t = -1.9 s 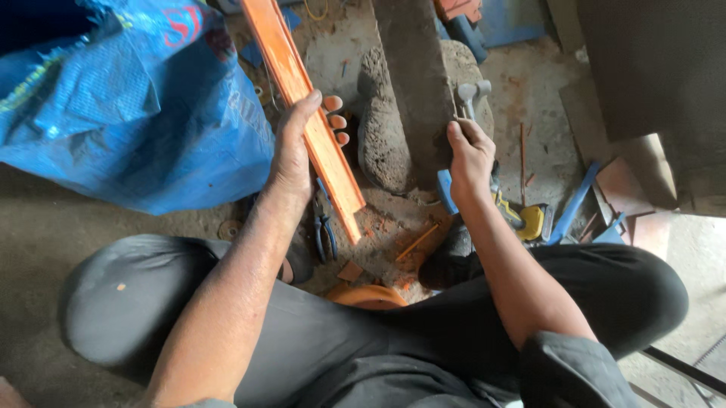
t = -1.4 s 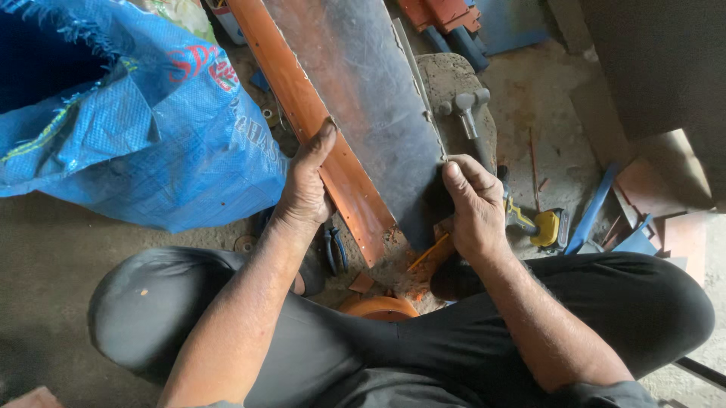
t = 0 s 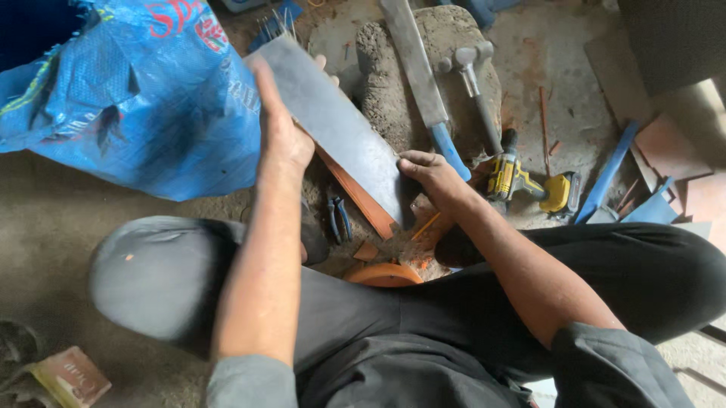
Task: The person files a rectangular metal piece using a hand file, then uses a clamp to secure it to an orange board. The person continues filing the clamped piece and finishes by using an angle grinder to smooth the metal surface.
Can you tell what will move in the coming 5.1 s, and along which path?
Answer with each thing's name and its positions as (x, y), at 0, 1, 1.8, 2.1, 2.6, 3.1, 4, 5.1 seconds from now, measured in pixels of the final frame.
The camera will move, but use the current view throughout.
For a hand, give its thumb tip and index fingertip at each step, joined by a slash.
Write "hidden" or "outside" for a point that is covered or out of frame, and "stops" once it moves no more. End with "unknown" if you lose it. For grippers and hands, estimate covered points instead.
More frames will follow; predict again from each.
dark gray notched sheet: (331, 127) (357, 85) (363, 117) (365, 117) (359, 103) (353, 105) (367, 107) (378, 100)
long knife with blue handle: (422, 85) (452, 79) (374, 94) (392, 98) (366, 91) (400, 93) (335, 113) (384, 131)
left hand: (252, 74)/(300, 62) (328, 98)/(327, 89) (343, 122)/(327, 84) (346, 125)/(329, 84) (339, 122)/(322, 106) (334, 117)/(321, 93) (300, 92)/(296, 57) (350, 104)/(337, 69)
right hand: (403, 163)/(395, 162) (440, 153)/(446, 146) (412, 212)/(423, 195) (417, 213)/(425, 197) (413, 208)/(421, 191) (421, 204)/(430, 195) (402, 249)/(409, 222) (425, 221)/(435, 214)

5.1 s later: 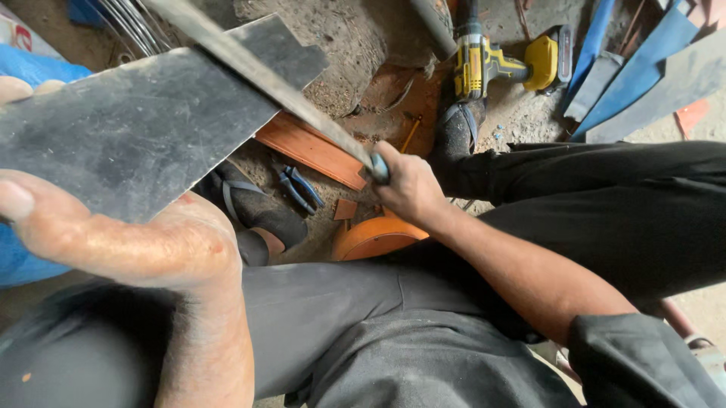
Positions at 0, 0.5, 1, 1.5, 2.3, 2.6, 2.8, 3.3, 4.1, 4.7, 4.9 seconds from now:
dark gray notched sheet: (153, 125) (183, 123) (211, 128) (204, 104) (199, 114) (205, 105) (208, 112) (194, 125) (195, 115) (217, 127) (218, 126)
long knife with blue handle: (272, 85) (337, 72) (262, 79) (165, 112) (305, 50) (220, 69) (329, 54) (358, 48) (309, 52) (243, 54) (278, 46)
left hand: (59, 195)/(42, 98) (30, 204)/(50, 99) (60, 199)/(53, 96) (83, 188)/(31, 112) (107, 187)/(69, 114) (124, 190)/(68, 102) (107, 181)/(58, 94) outside/(3, 127) outside/(19, 106) (65, 140)/(91, 132) (66, 141)/(86, 134)
right hand: (372, 175)/(381, 162) (388, 162)/(394, 152) (362, 209)/(361, 190) (351, 230)/(355, 205) (375, 169)/(379, 156) (366, 187)/(370, 172) (378, 159)/(381, 149) (392, 161)/(394, 152) (376, 176)/(383, 161) (369, 182)/(371, 159) (371, 155)/(375, 149)

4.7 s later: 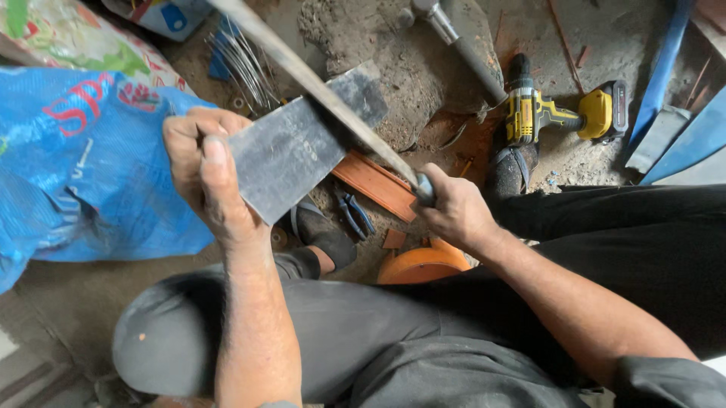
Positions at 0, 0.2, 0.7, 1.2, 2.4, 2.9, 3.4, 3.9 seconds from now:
orange plastic sheath panel with blue patch: (370, 181) (370, 181) (370, 181) (370, 181) (370, 181) (370, 181) (370, 181) (339, 176)
dark gray notched sheet: (301, 145) (301, 145) (288, 152) (235, 156) (203, 185) (277, 201) (350, 78) (301, 68)
long knife with blue handle: (323, 96) (351, 92) (376, 85) (371, 72) (343, 91) (293, 181) stops
left hand: (214, 148)/(225, 146) (214, 150)/(221, 148) (222, 154)/(231, 161) (152, 153)/(164, 171) (155, 176)/(154, 193) (142, 192)/(147, 190) (371, 167)/(363, 172) (355, 167)/(340, 168)
right hand: (419, 203)/(422, 183) (424, 180)/(428, 175) (425, 163)/(435, 148) (434, 130)/(434, 116) (420, 112)/(429, 84) (397, 187)/(396, 178) (408, 128)/(416, 121) (399, 122)/(393, 120)

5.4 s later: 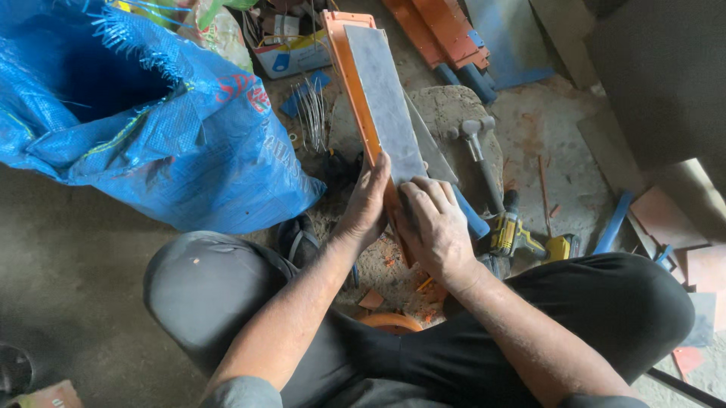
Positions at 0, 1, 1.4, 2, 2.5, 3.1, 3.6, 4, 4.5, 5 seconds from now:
orange plastic sheath panel with blue patch: (365, 130) (337, 116) (340, 115) (337, 113) (341, 116) (411, 118) (454, 134) (382, 123) (395, 102) (377, 107)
dark gray notched sheet: (388, 125) (372, 127) (370, 131) (366, 133) (369, 138) (391, 169) (382, 187) (394, 170) (395, 158) (388, 152)
long knife with blue handle: (433, 156) (433, 156) (433, 156) (433, 156) (433, 156) (433, 156) (433, 156) (433, 156) (428, 138) (391, 136)
left hand: (381, 154)/(407, 147) (383, 157)/(404, 121) (396, 166)/(414, 133) (394, 154)/(409, 128) (396, 158)/(408, 140) (389, 173)/(390, 169) (378, 233)/(366, 209) (401, 218)/(373, 156) (399, 205)/(362, 151) (394, 198)/(360, 160)
right hand: (395, 215)/(399, 185) (419, 221)/(415, 198) (418, 218)/(414, 205) (425, 215)/(428, 187) (431, 209)/(431, 188) (418, 207)/(415, 207) (410, 198)/(399, 203) (418, 190)/(407, 200) (440, 197)/(460, 184) (430, 225)/(442, 223)

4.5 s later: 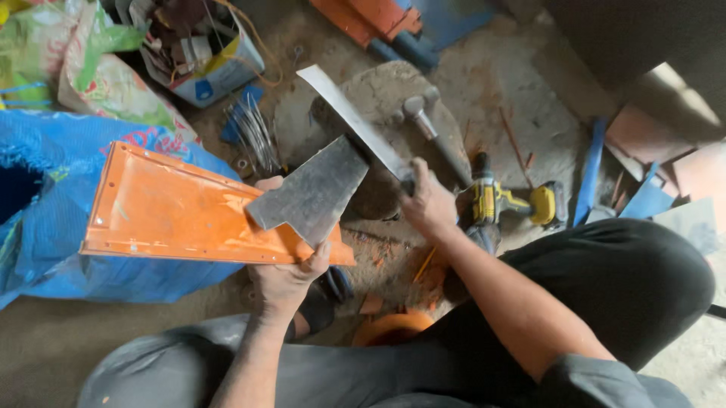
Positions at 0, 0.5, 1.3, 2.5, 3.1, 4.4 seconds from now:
orange plastic sheath panel with blue patch: (210, 215) (192, 211) (213, 208) (204, 220) (195, 214) (285, 223)
dark gray notched sheet: (312, 190) (307, 180) (314, 184) (319, 182) (311, 177) (396, 152)
long knife with blue handle: (363, 130) (312, 152) hidden (379, 142) (386, 141) (379, 185)
left hand: (331, 243)/(273, 194) (328, 230)/(281, 198) (331, 232)/(275, 183) (333, 236)/(286, 205) (325, 233)/(264, 200) (289, 231)/(312, 197)
right hand: (397, 186)/(414, 165) (389, 229)/(400, 223) (402, 220)/(410, 214) (411, 212)/(420, 203) (415, 203)/(425, 196) (427, 147)/(424, 124)

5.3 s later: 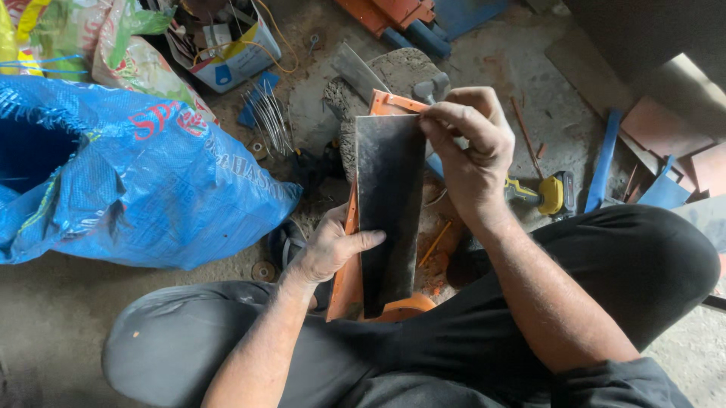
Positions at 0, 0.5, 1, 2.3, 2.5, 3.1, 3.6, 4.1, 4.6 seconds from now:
orange plastic sheath panel with blue patch: (352, 221) (318, 197) (293, 174) (298, 183) (294, 167) (303, 133) (265, 152) (255, 153) (247, 150)
dark gray notched sheet: (389, 204) (346, 176) (329, 162) (338, 168) (333, 165) (325, 143) (369, 201) hidden hidden
left hand: (381, 238)/(389, 209) (348, 199)/(353, 175) (336, 192)/(340, 170) (347, 222)/(368, 175) (343, 203)/(366, 176) (295, 156)/(288, 133) (262, 151)/(286, 114) (241, 148)/(262, 111) (242, 152)/(256, 107)
right hand: (421, 129)/(428, 115) (411, 168)/(408, 172) (386, 218)/(379, 208) (390, 221)/(384, 212) (381, 224)/(381, 206) (373, 248)/(358, 188) (379, 251)/(362, 181) (383, 243)/(379, 193) (380, 236)/(377, 191)

